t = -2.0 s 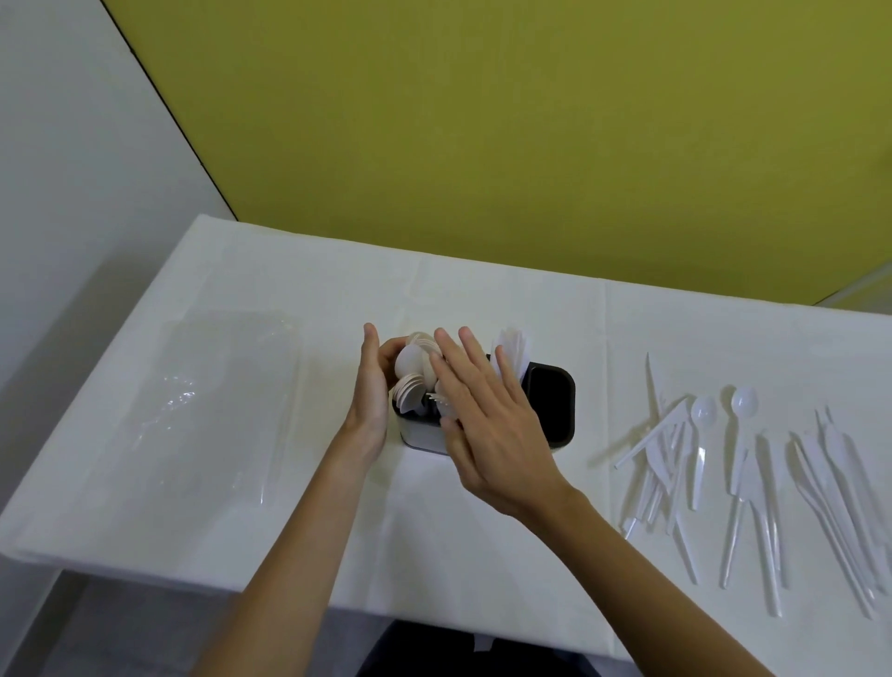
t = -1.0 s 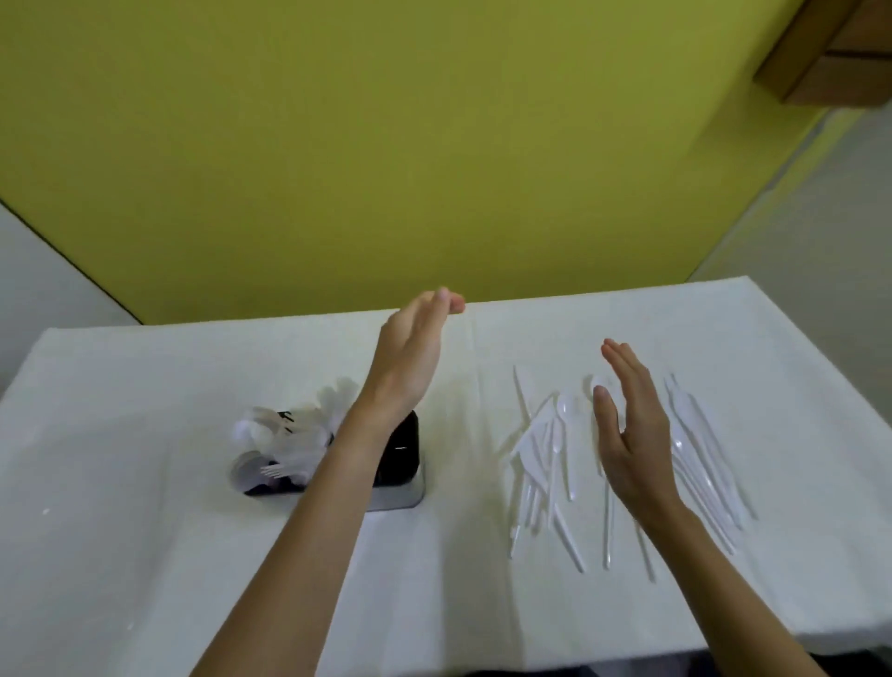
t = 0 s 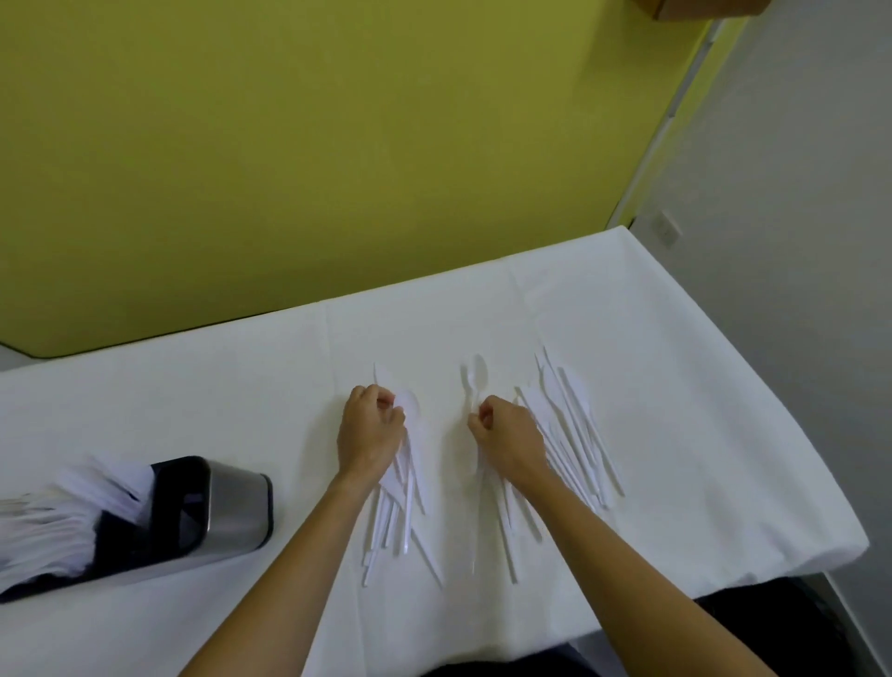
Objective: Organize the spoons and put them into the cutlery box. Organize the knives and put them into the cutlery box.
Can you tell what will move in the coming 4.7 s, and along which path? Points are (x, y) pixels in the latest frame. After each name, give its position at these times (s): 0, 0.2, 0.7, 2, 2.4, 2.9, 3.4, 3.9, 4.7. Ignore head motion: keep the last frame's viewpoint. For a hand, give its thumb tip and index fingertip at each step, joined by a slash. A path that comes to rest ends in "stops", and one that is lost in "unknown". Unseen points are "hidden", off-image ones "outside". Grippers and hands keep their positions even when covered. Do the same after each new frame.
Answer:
white plastic spoon: (414, 449) (401, 421) (442, 425) outside outside outside outside hidden hidden
white plastic spoon: (472, 410) (484, 405) (450, 425) outside outside outside outside hidden hidden
left hand: (394, 406)/(393, 402) (376, 387)/(373, 376) (423, 394)/(410, 386) outside/(16, 494) outside/(43, 482) outside/(41, 483) outside/(44, 481) outside/(24, 486) (277, 406)/(305, 407)
right hand: (476, 416)/(483, 428) (483, 413)/(487, 416) (453, 424)/(424, 429) outside outside outside outside outside (439, 513)/(442, 473)

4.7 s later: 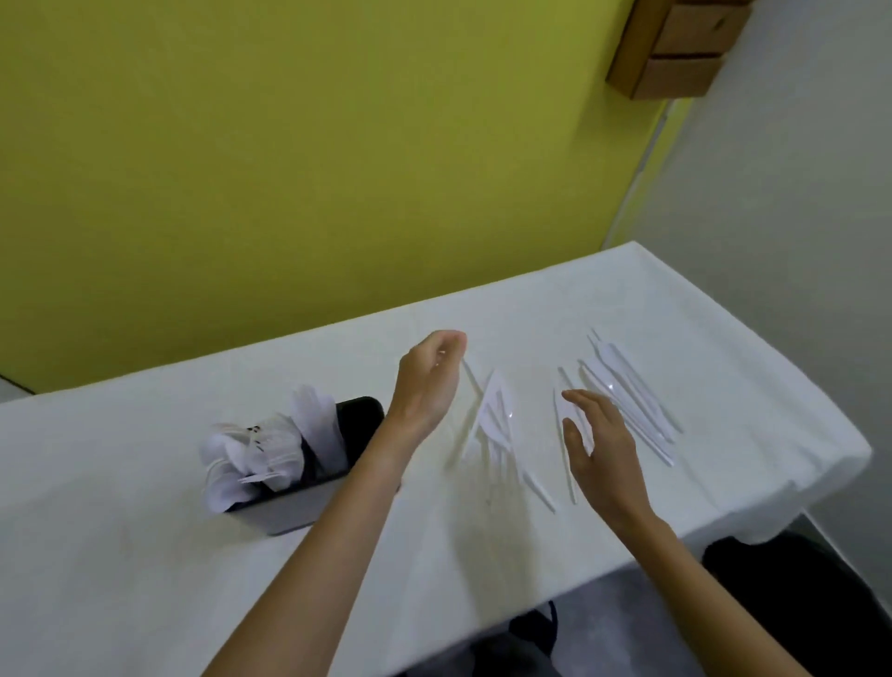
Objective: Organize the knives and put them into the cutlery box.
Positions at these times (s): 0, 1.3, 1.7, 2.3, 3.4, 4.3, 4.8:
bunch of white plastic knives: (631, 392) (652, 384) (650, 388) (615, 412) (606, 372) (597, 370) (596, 400)
white plastic knife: hidden (468, 400) (487, 386) (505, 378) (559, 391) (583, 407) (585, 388)
left hand: (462, 333)/(473, 340) (462, 399)/(472, 413) (489, 391)/(495, 385) (503, 359)/(520, 372) (573, 402)/(580, 419) (565, 354)/(561, 357) (554, 331)/(537, 324)
right hand: (568, 423)/(564, 396) (656, 384)/(642, 377) (636, 383)/(622, 382) (595, 399)/(588, 414) (578, 358)/(568, 365) (574, 367)/(578, 385) (573, 391)/(608, 413)

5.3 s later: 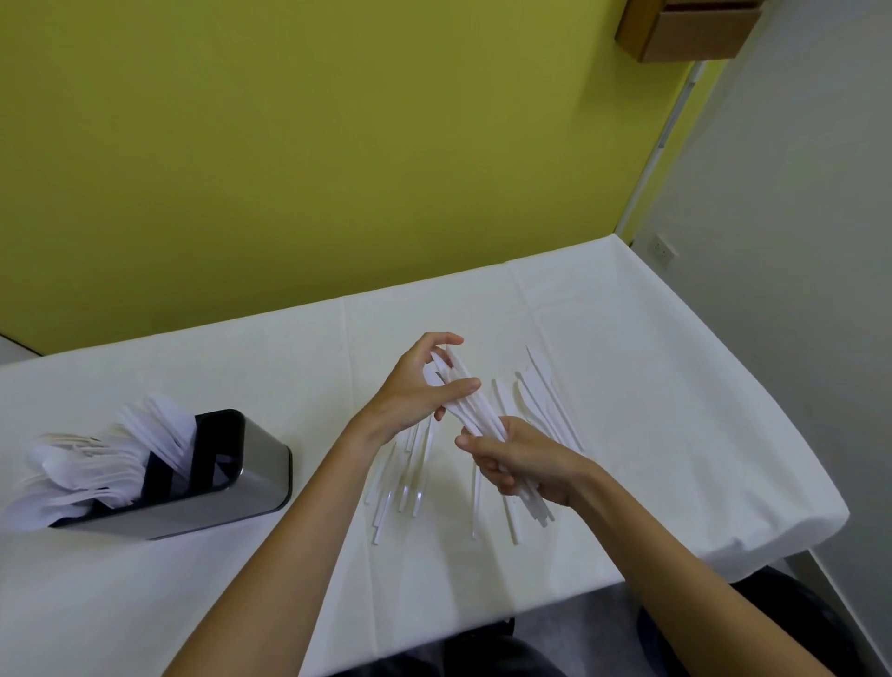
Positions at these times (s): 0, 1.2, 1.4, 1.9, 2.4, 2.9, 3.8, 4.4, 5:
bunch of white plastic knives: (488, 430) (464, 428) (467, 429) (467, 413) (478, 363) (478, 369) (213, 386) (188, 442) (166, 438)
left hand: (479, 379)/(464, 341) (456, 331)/(431, 348) (463, 334)/(456, 327) (457, 322)/(458, 326) (361, 382)/(415, 365) (352, 364)/(407, 344) outside outside/(67, 426) outside/(94, 435)
right hand: (454, 439)/(476, 452) (434, 420)/(444, 453) (434, 424)/(452, 451) (439, 417)/(457, 425) (458, 342)/(459, 364) (448, 358)/(444, 383) (158, 402)/(153, 425) (148, 464)/(171, 421) (123, 409)/(121, 371)

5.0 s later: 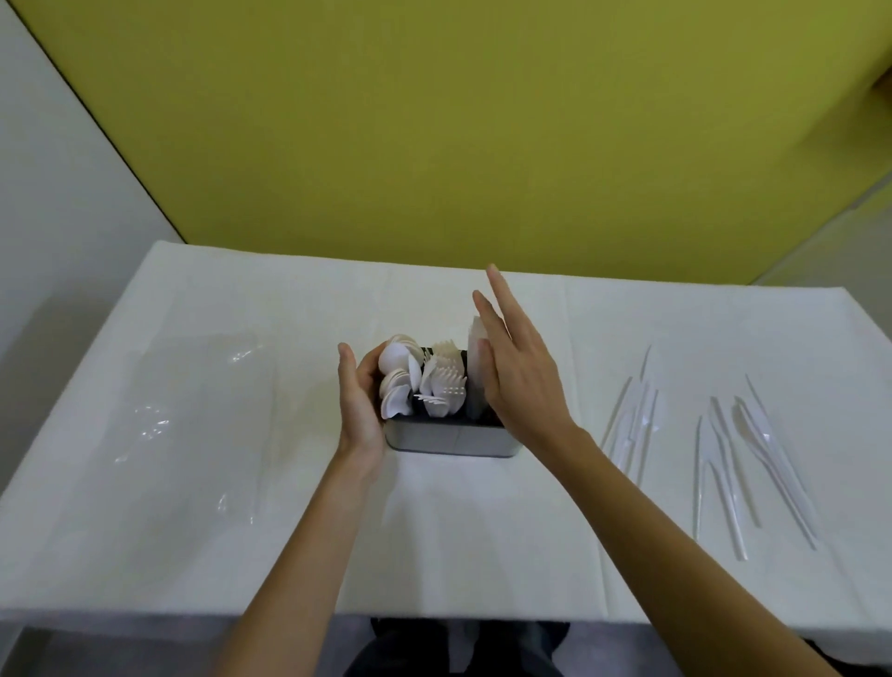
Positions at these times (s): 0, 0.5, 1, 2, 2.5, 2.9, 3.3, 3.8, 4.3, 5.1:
bunch of white plastic knives: (718, 470) (718, 470) (718, 470) (733, 483) (760, 481) (773, 472) (757, 473) (741, 468) (745, 464) (764, 423)
small bunch of white plastic knives: (626, 416) (626, 416) (626, 416) (623, 413) (610, 413) (629, 423) (627, 402) (695, 400) (720, 405) (780, 415)
left hand: (347, 344)/(404, 343) (339, 307)/(401, 319) (675, 294)/(667, 303) (613, 410)/(603, 403) (606, 395)/(594, 414) (634, 415)/(624, 433) (635, 387)/(629, 405) (681, 364)/(701, 390) (692, 349)/(704, 363) (719, 312)/(720, 335)
right hand: (487, 331)/(480, 296) (484, 356)/(487, 295) (727, 411)/(729, 384) (729, 465)/(734, 464) (765, 459)/(759, 455) (748, 448)/(741, 459) (733, 445)/(714, 447) (717, 435)/(680, 439) (719, 422)/(712, 446) (727, 414)/(760, 441)

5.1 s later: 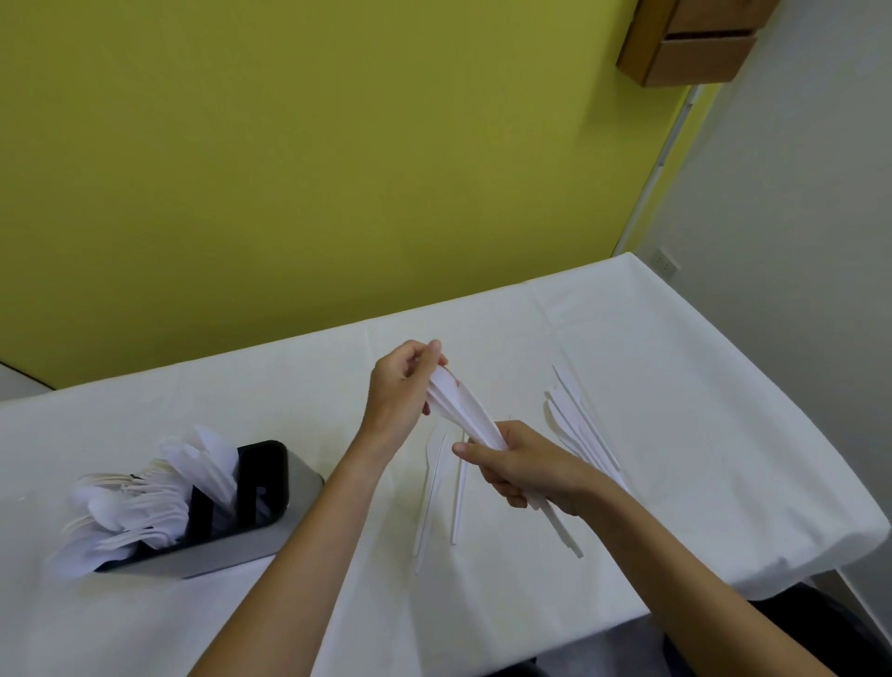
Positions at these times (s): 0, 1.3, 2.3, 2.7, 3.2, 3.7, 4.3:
bunch of white plastic knives: (491, 441) (532, 398) (493, 423) (438, 406) (247, 414) (239, 469) (203, 473)
left hand: (432, 340)/(442, 362) (397, 392)/(457, 362) (474, 341)/(480, 336) (361, 309)/(373, 298) (24, 416)/(83, 412) (54, 441)/(136, 449) (45, 451)/(138, 459)
right hand: (452, 446)/(487, 463) (506, 360)/(527, 413) (460, 403)/(471, 419) (411, 379)/(423, 437) (217, 400)/(221, 441) (207, 490)/(228, 488) (153, 457)/(140, 410)

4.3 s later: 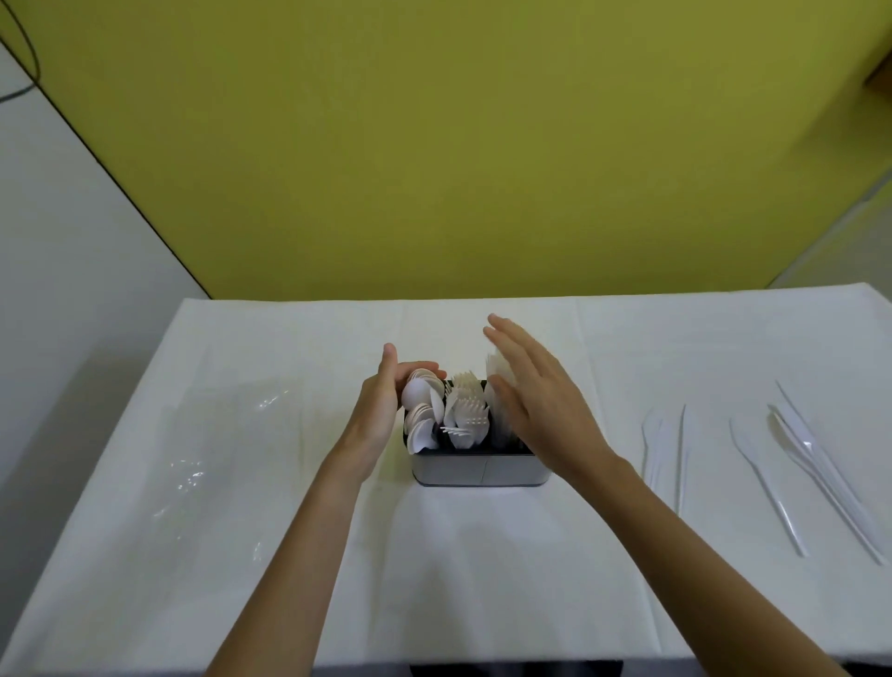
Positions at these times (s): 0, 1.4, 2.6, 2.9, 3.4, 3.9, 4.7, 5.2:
bunch of white plastic knives: (825, 477) (825, 477) (866, 463) (832, 459) (795, 493) (783, 494) (834, 479) (841, 467)
small bunch of white plastic knives: (652, 454) hidden (643, 491) (647, 485) (664, 449) (685, 417) (810, 462) (849, 463)
left hand: (386, 343)/(442, 369) (715, 456)/(655, 430) (637, 470)/(641, 427) (626, 429)/(618, 396) (639, 395)/(651, 387) (667, 388)/(693, 387) (779, 423)/(763, 403) (816, 387)/(801, 378)
right hand: (498, 367)/(489, 324) (832, 473)/(859, 461) (840, 449)/(851, 476) (790, 464)/(808, 477) (744, 468)/(737, 494) (746, 485)/(742, 505) (792, 455)/(766, 467) (778, 454)/(830, 478)

